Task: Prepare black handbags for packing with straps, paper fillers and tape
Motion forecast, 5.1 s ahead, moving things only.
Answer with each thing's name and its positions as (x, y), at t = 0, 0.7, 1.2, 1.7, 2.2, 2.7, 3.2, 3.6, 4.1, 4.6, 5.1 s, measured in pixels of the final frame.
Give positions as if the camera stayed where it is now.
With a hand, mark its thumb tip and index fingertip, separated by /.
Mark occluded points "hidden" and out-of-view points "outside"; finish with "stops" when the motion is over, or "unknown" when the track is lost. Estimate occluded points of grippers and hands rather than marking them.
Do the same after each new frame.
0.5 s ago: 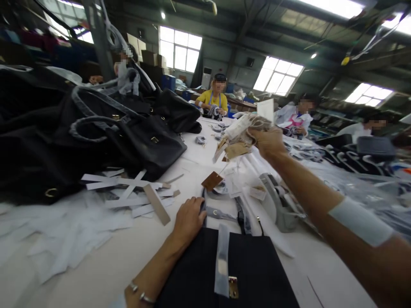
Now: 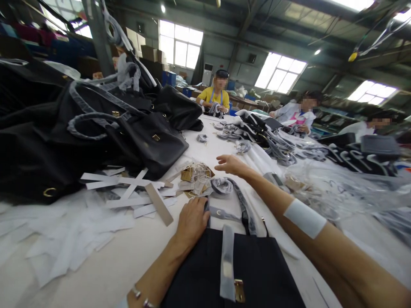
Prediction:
clear plastic bag of hang tags: (305, 188) (305, 188) (305, 188) (305, 188) (326, 208) (327, 207) (334, 201) (334, 201) (334, 201) (334, 201) (329, 203)
bunch of brown stringed hang tags: hidden hidden hidden hidden hidden hidden (347, 158) (298, 92) (204, 164) (197, 175) (197, 175)
left hand: (207, 211)/(208, 202) (206, 205)/(202, 187) (196, 196)/(189, 188) (201, 195)/(193, 188) (201, 197)/(193, 188) (202, 196)/(194, 189) (202, 197)/(195, 189) (200, 198)/(196, 190) (199, 199)/(196, 190) (202, 198)/(197, 190) (202, 197)/(196, 191)
right hand: (217, 170)/(217, 160) (253, 179)/(249, 178) (202, 172)/(199, 162) (318, 180)/(315, 180) (305, 196)/(307, 197) (314, 194)/(319, 197) (349, 142)/(352, 138) (311, 68)/(317, 61) (211, 149)/(210, 137) (258, 200)/(256, 195) (321, 178)/(323, 173)

